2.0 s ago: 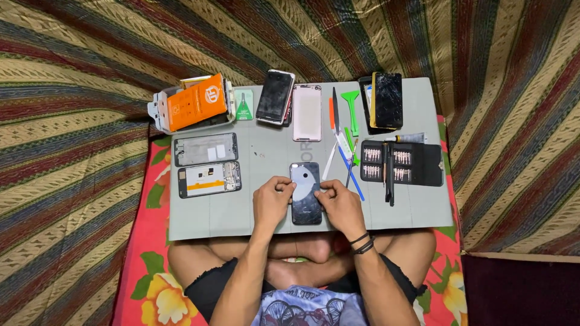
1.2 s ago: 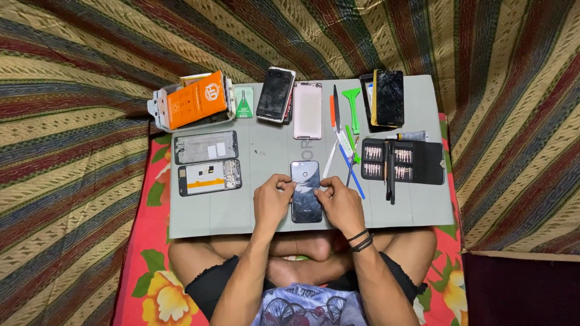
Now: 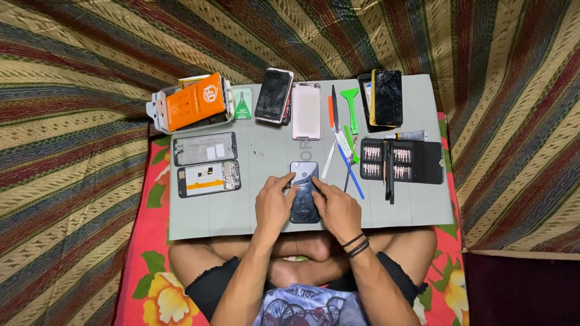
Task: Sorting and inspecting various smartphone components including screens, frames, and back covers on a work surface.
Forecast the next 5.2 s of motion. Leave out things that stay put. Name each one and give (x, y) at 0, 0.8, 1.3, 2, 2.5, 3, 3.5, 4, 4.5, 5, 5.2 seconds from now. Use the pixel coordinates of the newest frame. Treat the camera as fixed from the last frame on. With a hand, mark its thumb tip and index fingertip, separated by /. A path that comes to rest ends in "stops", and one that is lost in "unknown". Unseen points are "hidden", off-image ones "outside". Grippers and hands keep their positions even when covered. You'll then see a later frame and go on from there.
left hand: (295, 188)/(293, 176) (299, 219)/(294, 202) (309, 206)/(302, 187) (306, 205)/(299, 187) (305, 202)/(294, 184) (298, 200)/(295, 186) (297, 200)/(294, 189) (296, 203)/(292, 198) (295, 203)/(293, 202) (297, 201)/(293, 194) (300, 203)/(294, 194)
right hand: (316, 194)/(315, 181) (319, 219)/(322, 200) (318, 215)/(318, 200) (317, 212)/(317, 199) (318, 210)/(321, 195) (318, 212)/(321, 196) (318, 213)/(321, 197) (319, 214)/(322, 199) (320, 214)/(323, 198) (319, 211)/(321, 194) (318, 211)/(322, 193)

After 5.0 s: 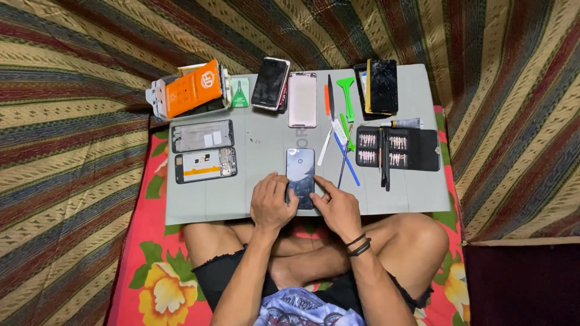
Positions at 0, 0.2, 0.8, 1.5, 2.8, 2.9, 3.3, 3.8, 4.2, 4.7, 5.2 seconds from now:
black glossy phone back cover: (300, 178) (300, 178) (301, 178) (301, 177) (303, 188) (304, 189) (304, 194) (317, 202) (325, 203) (329, 202) (338, 201)
phone frame with silver plate and circuit board: hidden hidden hidden hidden (290, 194) (289, 194) (288, 196) (278, 198) (282, 202) stops
left hand: (292, 188)/(288, 181) (295, 189)/(289, 181) (294, 181)/(278, 169) (298, 190)/(282, 168) (297, 205)/(287, 164) (295, 206)/(290, 168) (290, 213)/(295, 171) (263, 200)/(295, 188) (263, 202)/(299, 193) (267, 203)/(303, 195) (265, 199)/(304, 182)
right hand: (314, 198)/(317, 181) (313, 198)/(318, 180) (311, 198)/(319, 178) (298, 206)/(319, 176) (313, 224)/(307, 190) (314, 226)/(309, 191) (314, 235)/(311, 196) (342, 232)/(311, 203) (347, 235)/(318, 205) (360, 231)/(321, 208) (376, 220)/(332, 203)

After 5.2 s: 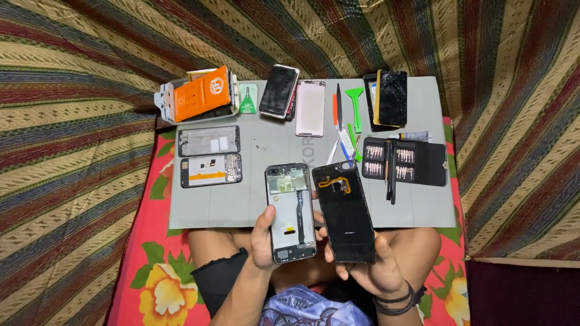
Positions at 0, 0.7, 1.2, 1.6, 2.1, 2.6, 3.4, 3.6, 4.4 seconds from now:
black glossy phone back cover: (344, 213) (345, 212) (346, 213) (353, 213) (333, 188) (319, 177) (307, 179) (307, 179) (299, 176)
phone frame with silver plate and circuit board: (291, 213) (294, 212) (295, 213) (297, 205) (296, 186) (294, 180) stops
left hand: (271, 208)/(311, 192) (274, 207)/(311, 195) (273, 203)/(312, 195) (278, 196)/(314, 181) (286, 184)/(306, 161) (294, 182)/(297, 148) (293, 183)/(291, 148) (295, 184)/(291, 150) (298, 184)/(289, 150)
right hand: (383, 235)/(339, 214) (384, 235)/(340, 215) (386, 235)/(336, 220) (383, 242)/(342, 218) (337, 229)/(339, 189) (322, 216)/(322, 180) (309, 221)/(311, 185) (309, 221)/(311, 187) (301, 221)/(304, 184)

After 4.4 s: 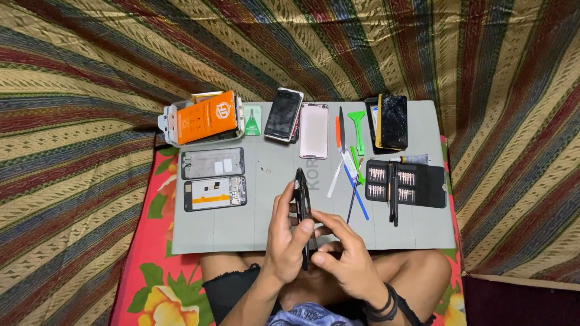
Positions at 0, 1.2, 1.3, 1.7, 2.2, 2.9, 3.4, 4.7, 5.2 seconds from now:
black glossy phone back cover: (306, 210) (309, 207) (310, 207) (313, 207) (358, 208) (405, 116) (393, 118) stops
phone frame with silver plate and circuit board: (300, 216) (306, 213) (306, 212) (309, 212) (295, 211) (282, 206) (283, 205) (305, 196) (305, 197)
left hand: (308, 221)/(296, 183) (324, 231)/(303, 182) (325, 231)/(305, 182) (328, 230)/(307, 182) (290, 204)/(299, 185) (262, 190)/(296, 190) (262, 189)/(298, 192) (297, 193)/(289, 176) (296, 195)/(290, 179)
right hand: (310, 256)/(310, 215) (307, 260)/(311, 213) (308, 260)/(311, 214) (310, 260)/(314, 214) (371, 235)/(352, 206) (392, 129)/(417, 114) (378, 134)/(402, 124) (319, 204)/(315, 193) (319, 195)/(313, 191)

